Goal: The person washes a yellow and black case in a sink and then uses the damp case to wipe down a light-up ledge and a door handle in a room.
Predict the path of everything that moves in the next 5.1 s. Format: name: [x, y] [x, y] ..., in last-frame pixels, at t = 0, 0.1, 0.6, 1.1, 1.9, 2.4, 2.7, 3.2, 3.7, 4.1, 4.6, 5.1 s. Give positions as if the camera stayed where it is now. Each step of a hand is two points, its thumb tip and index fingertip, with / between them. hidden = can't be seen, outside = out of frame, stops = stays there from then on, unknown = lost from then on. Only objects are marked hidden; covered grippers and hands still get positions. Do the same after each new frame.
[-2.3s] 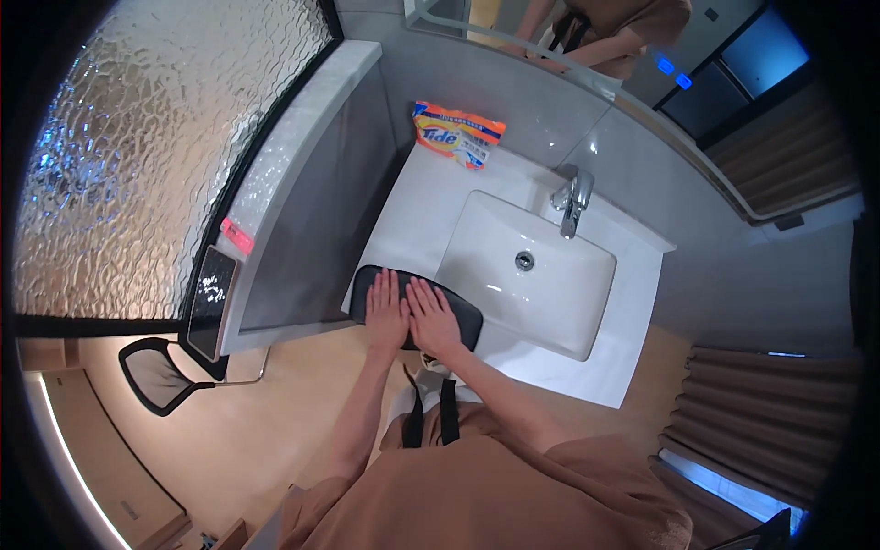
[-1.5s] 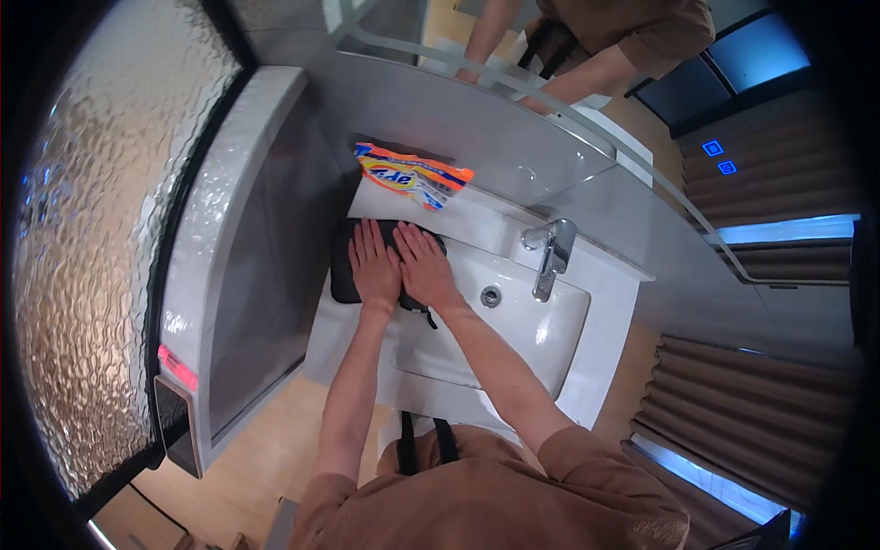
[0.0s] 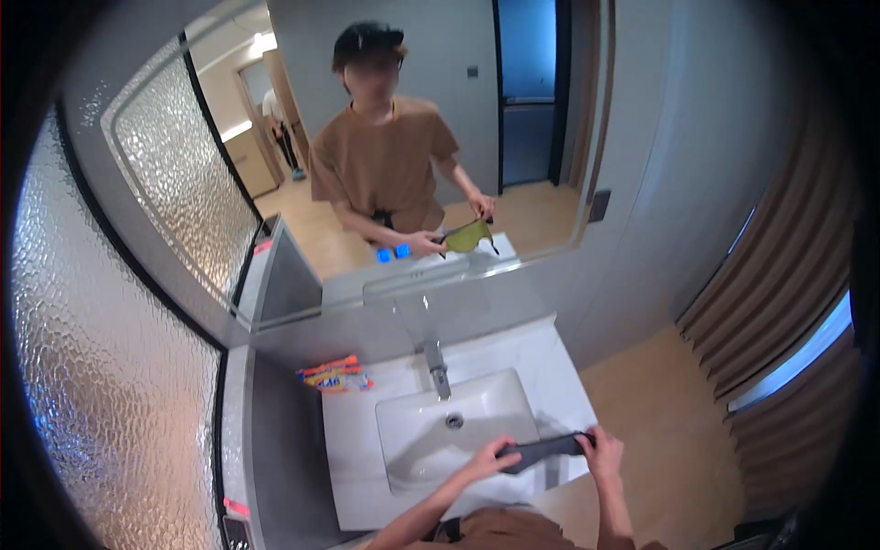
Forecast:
yellow and dark gray cleaning cloth: [546, 450] [569, 459] [569, 455] [548, 393] [465, 395] [411, 396] [439, 409] [487, 434] [450, 430] [417, 476] [514, 443] [488, 424]
left hand: [518, 457]/[515, 447] [540, 465]/[538, 457] [538, 475]/[532, 474] [525, 427]/[521, 429] [464, 436]/[460, 440] [422, 425]/[417, 428] [459, 441]/[452, 443] [532, 448]/[527, 439] [478, 463]/[469, 458] [464, 490]/[453, 486] [546, 467]/[542, 457] [515, 462]/[511, 449]
right hand: [578, 438]/[590, 435] [605, 440]/[617, 437] [561, 461]/[586, 443] [533, 393]/[547, 373] [456, 409]/[448, 387] [402, 401]/[392, 382] [435, 418]/[426, 398] [504, 454]/[497, 434] [449, 445]/[441, 425] [419, 485]/[403, 469] [522, 464]/[509, 447] [497, 435]/[488, 422]

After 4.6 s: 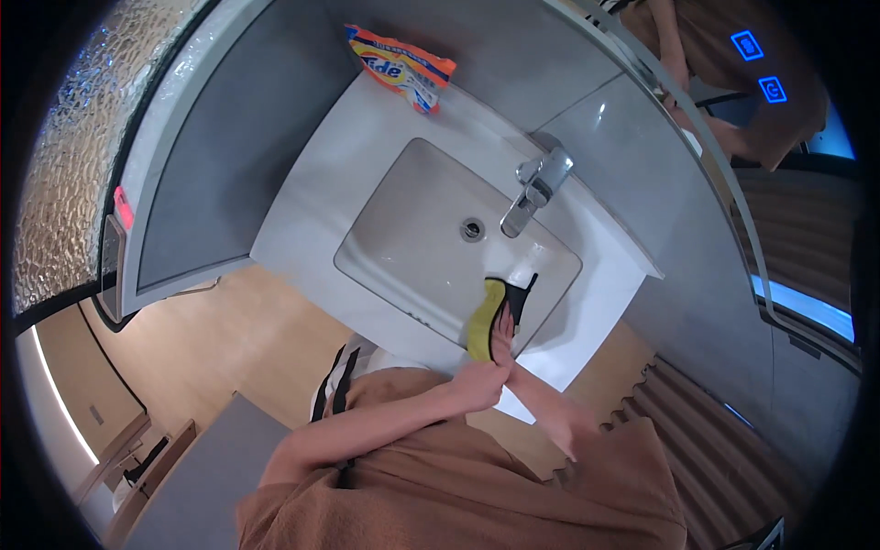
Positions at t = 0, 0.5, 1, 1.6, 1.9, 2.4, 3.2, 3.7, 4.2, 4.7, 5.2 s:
yellow and dark gray cleaning cloth: [494, 315] [495, 269] [398, 229] [474, 217] [530, 267] [416, 257] [489, 310] [523, 276] [428, 206] [422, 266] [472, 328]
left hand: [493, 384]/[500, 370] [477, 345]/[488, 328] [415, 312]/[415, 291] [473, 289]/[480, 271] [509, 339]/[512, 330] [445, 339]/[449, 335] [477, 387]/[485, 381] [466, 323]/[475, 310] [428, 267]/[426, 256] [439, 325]/[436, 316] [422, 361]/[419, 360]
right hand: [475, 329]/[484, 303] [488, 280]/[495, 259] [385, 229]/[393, 207] [485, 213]/[476, 189] [528, 273]/[538, 250] [421, 260]/[417, 232] [494, 316]/[503, 292] [535, 259]/[558, 257] [433, 192]/[444, 174] [405, 251]/[403, 230] [445, 329]/[437, 299]

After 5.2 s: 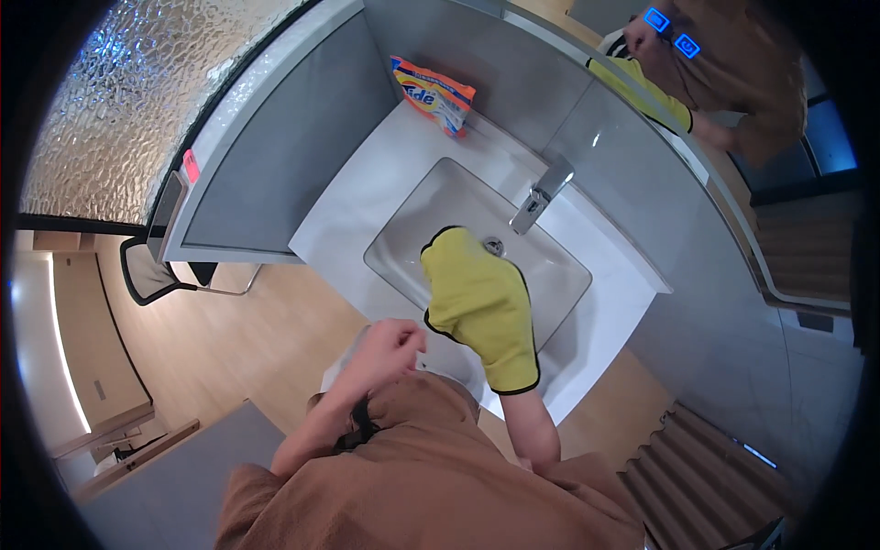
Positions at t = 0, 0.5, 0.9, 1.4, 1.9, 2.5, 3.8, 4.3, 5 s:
yellow and dark gray cleaning cloth: [480, 305] [488, 331] [474, 335] [470, 319] [478, 303] [419, 286] [313, 207] [337, 251] [395, 288]
left hand: [433, 341]/[430, 345] [448, 334]/[450, 296] [434, 323]/[447, 284] [403, 277]/[411, 285] [421, 244]/[443, 246] [375, 238]/[383, 243] [291, 245]/[291, 237] [329, 269]/[331, 255] [412, 310]/[413, 279]
right hand: [455, 303]/[450, 277] [471, 331]/[481, 301] [545, 351]/[514, 327] [498, 358]/[494, 337] [533, 324]/[532, 308] [504, 327]/[495, 307] [354, 225]/[362, 216] [355, 280]/[357, 262] [402, 319]/[417, 290]

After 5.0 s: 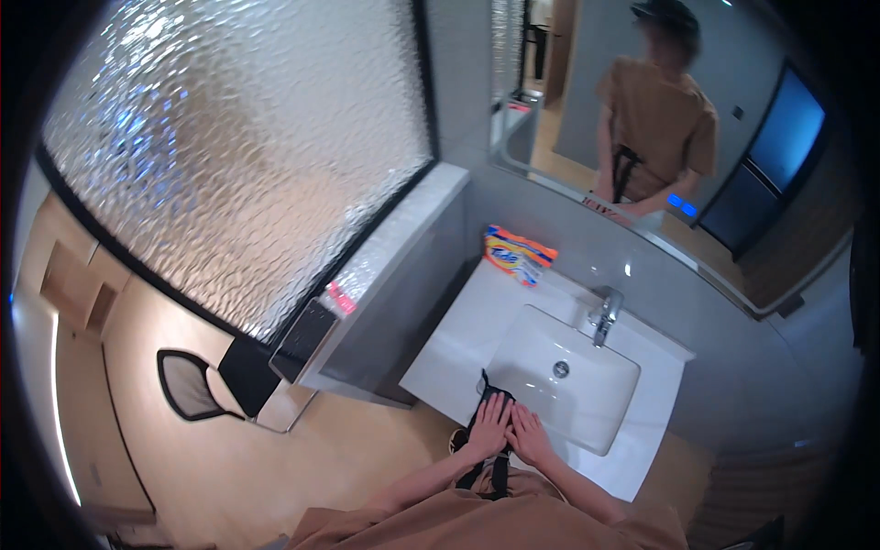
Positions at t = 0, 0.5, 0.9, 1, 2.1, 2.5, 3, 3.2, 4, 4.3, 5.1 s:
yellow and dark gray cleaning cloth: [496, 410] [538, 437] [525, 435] [509, 439] [338, 510] [311, 538] [241, 521] [214, 512] [140, 454] [136, 459] [110, 458]
left hand: [512, 425]/[510, 400] [540, 442]/[548, 424] [512, 439]/[520, 423] [498, 442]/[504, 429] [340, 517]/[324, 513] [313, 539]/[307, 540] [242, 526]/[239, 526] [220, 522]/[213, 521] [146, 475]/[152, 478] [144, 480]/[148, 482] [124, 483]/[122, 480]
right hand: [508, 433]/[517, 407] [538, 455]/[551, 436] [525, 434]/[535, 421] [514, 438]/[521, 428] [349, 504]/[339, 501] [316, 531]/[307, 528] [246, 516]/[242, 510] [216, 504]/[213, 500] [130, 433]/[129, 429] [126, 433]/[125, 431] [101, 440]/[101, 444]

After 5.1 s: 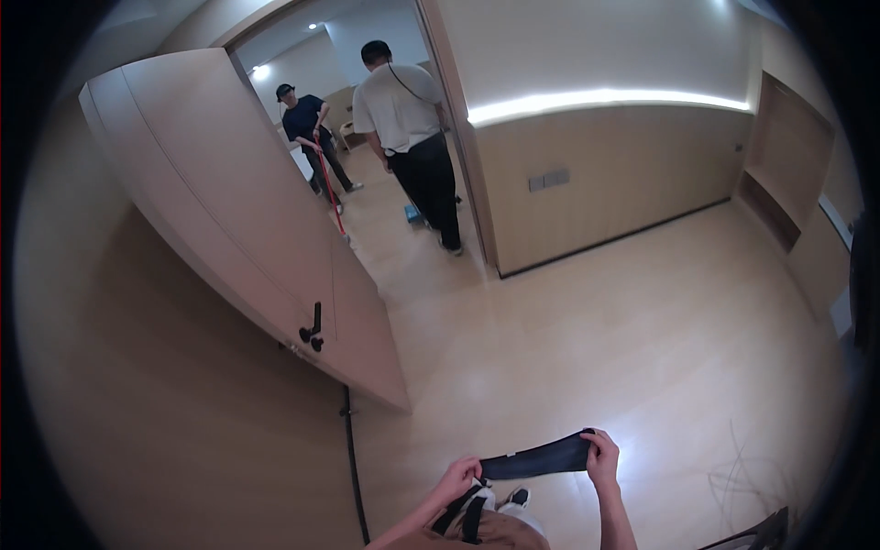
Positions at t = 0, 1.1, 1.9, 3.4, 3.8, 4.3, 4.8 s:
yellow and dark gray cleaning cloth: [539, 458] [550, 203] [503, 124] [526, 130] [542, 143] [545, 139] [546, 136]
left hand: [470, 471]/[477, 470] [510, 206]/[515, 200] [497, 127]/[490, 120] [524, 129]/[515, 122] [542, 139]/[534, 133] stops
right hand: [594, 443]/[583, 435] [586, 191]/[582, 189] [504, 123]/[499, 118] [537, 124]/[548, 117] [553, 130]/[565, 126] stops

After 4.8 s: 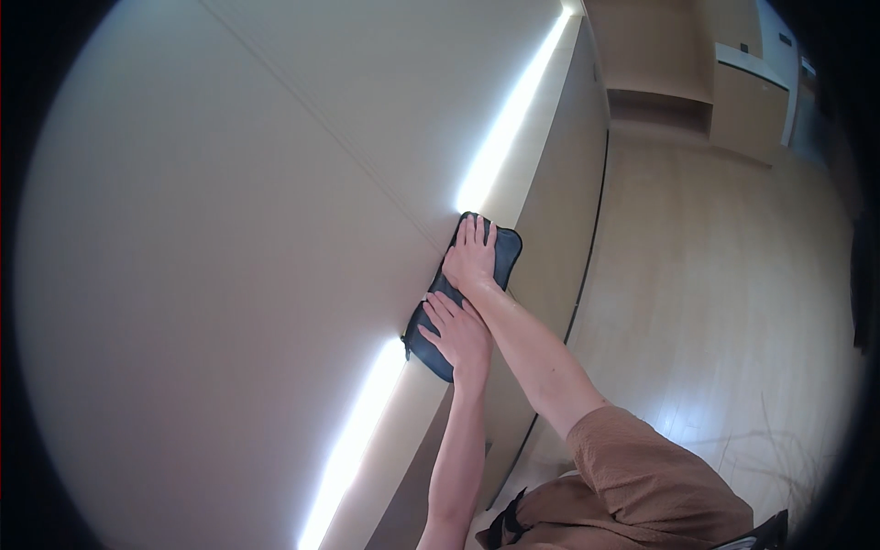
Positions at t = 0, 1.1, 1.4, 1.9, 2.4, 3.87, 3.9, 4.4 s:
yellow and dark gray cleaning cloth: [461, 294] [469, 294] [471, 290] [461, 295] [466, 298] [462, 291] [464, 290] [472, 266]
left hand: [465, 304]/[436, 294] [478, 304]/[446, 288] [476, 300]/[446, 285] [465, 306]/[437, 294] [465, 310]/[440, 298] [481, 307]/[444, 296] [481, 306]/[444, 294] [494, 265]/[448, 253]
right hand: [453, 248]/[467, 219] [460, 244]/[472, 215] [459, 241]/[472, 212] [451, 249]/[465, 220] [453, 253]/[466, 225] [449, 263]/[458, 239] [449, 260]/[458, 237] [452, 234]/[465, 215]

